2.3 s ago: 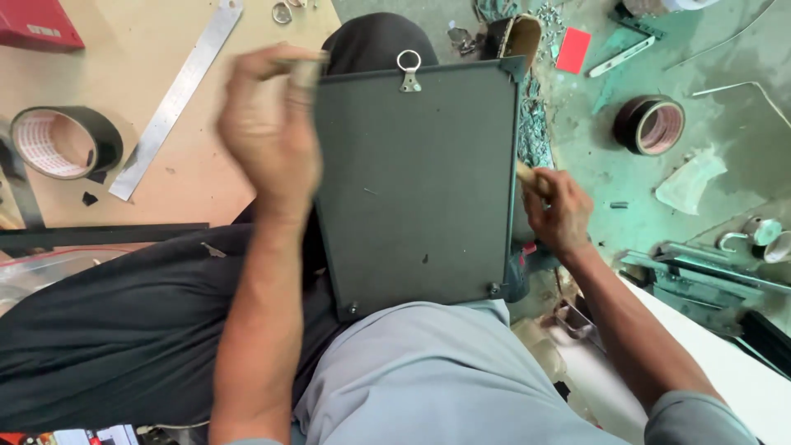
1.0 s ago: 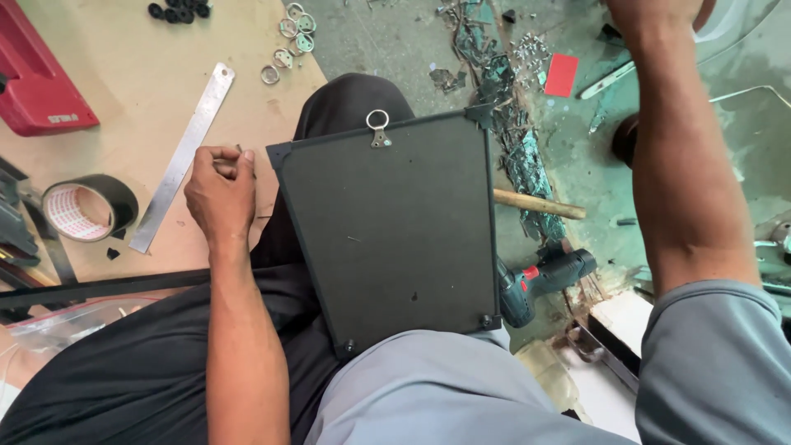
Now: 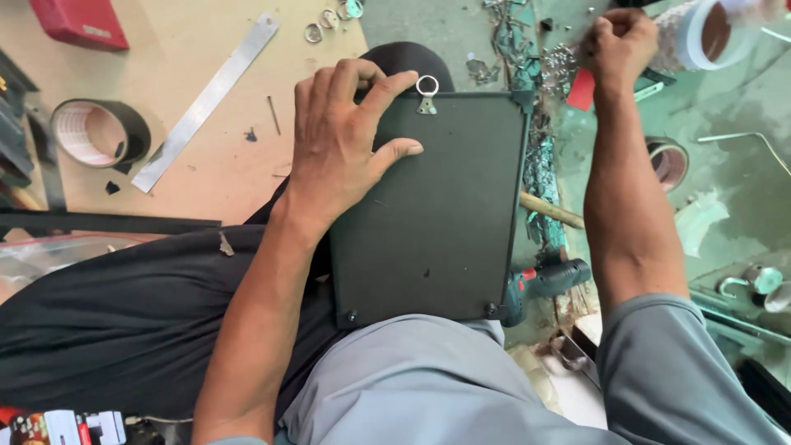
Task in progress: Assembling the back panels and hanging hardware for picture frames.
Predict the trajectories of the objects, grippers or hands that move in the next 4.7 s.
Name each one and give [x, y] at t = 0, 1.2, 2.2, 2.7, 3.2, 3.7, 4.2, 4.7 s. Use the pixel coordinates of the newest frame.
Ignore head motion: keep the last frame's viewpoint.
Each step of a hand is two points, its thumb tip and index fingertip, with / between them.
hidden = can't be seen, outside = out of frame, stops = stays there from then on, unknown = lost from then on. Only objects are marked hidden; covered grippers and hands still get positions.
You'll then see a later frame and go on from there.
wooden-handled hammer: [536, 204] [536, 204] [536, 204] [536, 204] [536, 204] [546, 170] [532, 176] [558, 158]
left hand: [417, 146]/[407, 72] [410, 152]/[409, 104] [415, 147]/[386, 89] [413, 145]/[387, 91] [414, 148]/[387, 94] [413, 148]/[389, 75] [412, 148]/[408, 96] [411, 154]/[411, 103]
right hand: [601, 18]/[602, 20] [578, 26]/[585, 26] [429, 112]/[431, 104] [420, 116]/[417, 109] [543, 137]/[542, 123] [541, 177]/[549, 157] [522, 163]/[510, 142] [569, 171]/[577, 157]

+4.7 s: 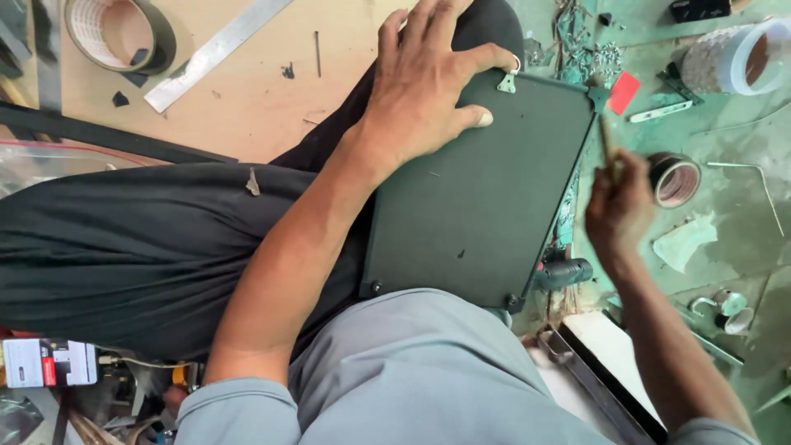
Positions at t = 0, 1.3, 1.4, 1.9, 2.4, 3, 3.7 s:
wooden-handled hammer: [609, 155] [581, 217] stops
cordless drill with red switch: [559, 272] [746, 168] [742, 148] [673, 120] [675, 112] stops
left hand: [484, 118]/[508, 61] [508, 115]/[529, 61] [508, 112]/[528, 61] [502, 107]/[515, 77] [503, 107]/[514, 76] [500, 103]/[521, 55] [503, 100]/[526, 56]
right hand: [608, 171]/[620, 158] [698, 200]/[707, 174] [698, 187]/[701, 155] [653, 173]/[657, 125] [654, 171]/[648, 123] [657, 155]/[641, 98] [671, 164]/[669, 110]

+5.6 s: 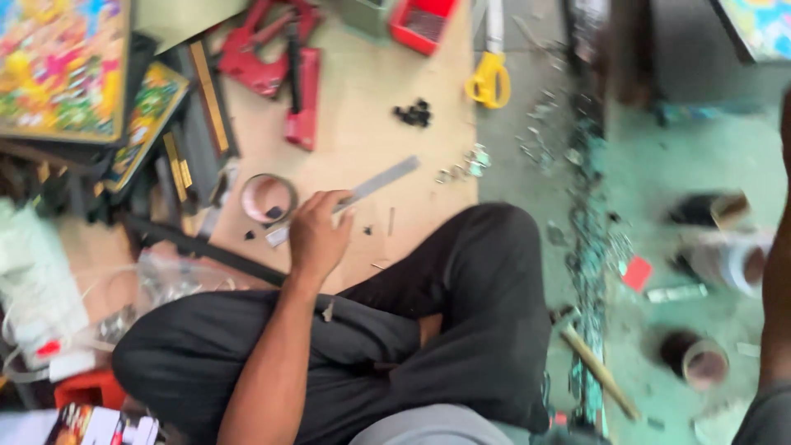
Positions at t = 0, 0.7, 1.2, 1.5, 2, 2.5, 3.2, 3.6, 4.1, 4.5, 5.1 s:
black picture frame with orange deity print: [52, 56] [52, 56] [52, 46] outside [350, 259] [508, 353] outside [501, 368] [394, 442] [369, 419] [374, 366]
left hand: [353, 212]/[349, 195] [181, 180]/[137, 138] [132, 132]/[105, 105] outside [184, 252]/[161, 232] [455, 314]/[423, 264] [190, 369]/[278, 325] [449, 291]/[417, 238] [278, 371]/[301, 359] [440, 335]/[417, 307] [458, 310]/[447, 301]

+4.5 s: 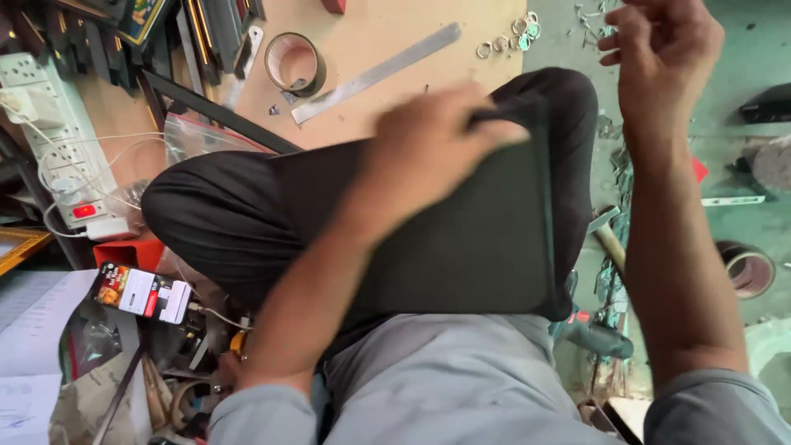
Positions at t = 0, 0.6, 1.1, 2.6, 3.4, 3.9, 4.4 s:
black picture frame with orange deity print: [426, 222] [422, 182] [423, 157] [464, 143] [489, 134] [476, 140] [462, 139]
left hand: [513, 135]/[485, 112] [521, 146]/[510, 134] [528, 147]/[513, 114] [539, 146]/[543, 117] [548, 146]/[553, 115] [544, 148]/[542, 121] [543, 141]/[539, 114]
right hand: [622, 19]/[615, 7] outside outside [608, 129]/[605, 129] [668, 134]/[675, 133] [590, 52]/[597, 59] [593, 43]/[591, 44]

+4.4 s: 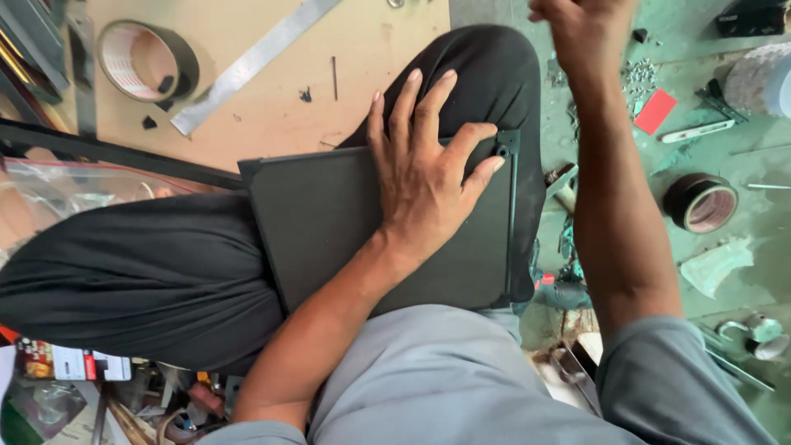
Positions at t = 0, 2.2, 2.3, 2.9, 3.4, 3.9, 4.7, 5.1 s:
black picture frame with orange deity print: [389, 229] [387, 225] [385, 225] [381, 230] [379, 229] [383, 229] [390, 215] [389, 209]
wooden-handled hammer: [566, 197] [566, 197] [566, 197] [566, 197] [566, 197] [573, 202] [583, 209] [610, 194]
left hand: [495, 162]/[486, 131] [494, 159]/[483, 127] [494, 158]/[483, 127] [489, 158]/[482, 132] [487, 159]/[479, 131] [480, 188]/[477, 159] [487, 193]/[493, 145] [483, 188]/[489, 146]

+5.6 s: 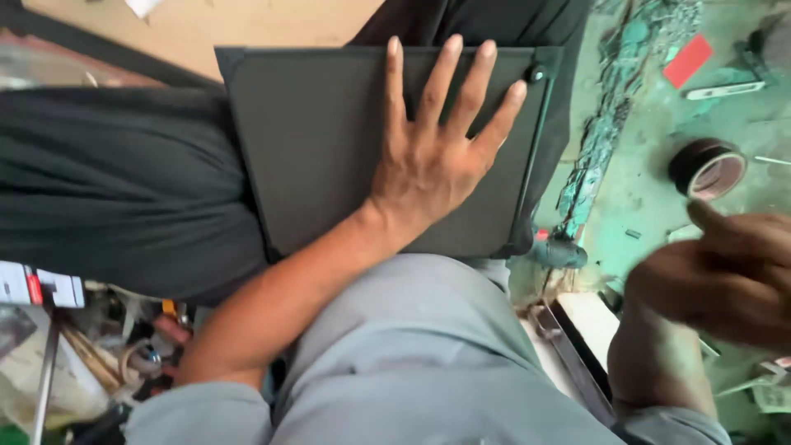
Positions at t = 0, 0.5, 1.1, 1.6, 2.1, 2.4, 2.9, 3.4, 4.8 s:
black picture frame with orange deity print: [389, 155] [385, 178] [378, 200] [367, 205] [365, 203] [362, 196] [364, 194] [367, 194] [405, 156]
wooden-handled hammer: [622, 165] [613, 165] [577, 204] stops
cordless drill with red switch: [554, 250] [554, 250] [520, 276] [671, 282] [637, 247] [650, 227] [620, 233] [645, 220] [542, 316]
small black rubber foot: [536, 74] [536, 74] [508, 132] [498, 138] [495, 136] [496, 130] [491, 121] [496, 121] hidden
left hand: [484, 132]/[508, 97] [494, 145]/[506, 105] [512, 146]/[513, 100] [502, 138]/[507, 118] [499, 134]/[506, 125] [501, 126]/[504, 120] [501, 133]/[503, 84] [506, 131]/[510, 87] outside
right hand: [633, 175]/[628, 166] [605, 158]/[616, 136] [522, 287]/[539, 242] [629, 280]/[637, 253] [626, 260]/[642, 223] [635, 254]/[642, 218] [628, 265]/[649, 216] [661, 254]/[676, 198] [616, 178]/[630, 165]

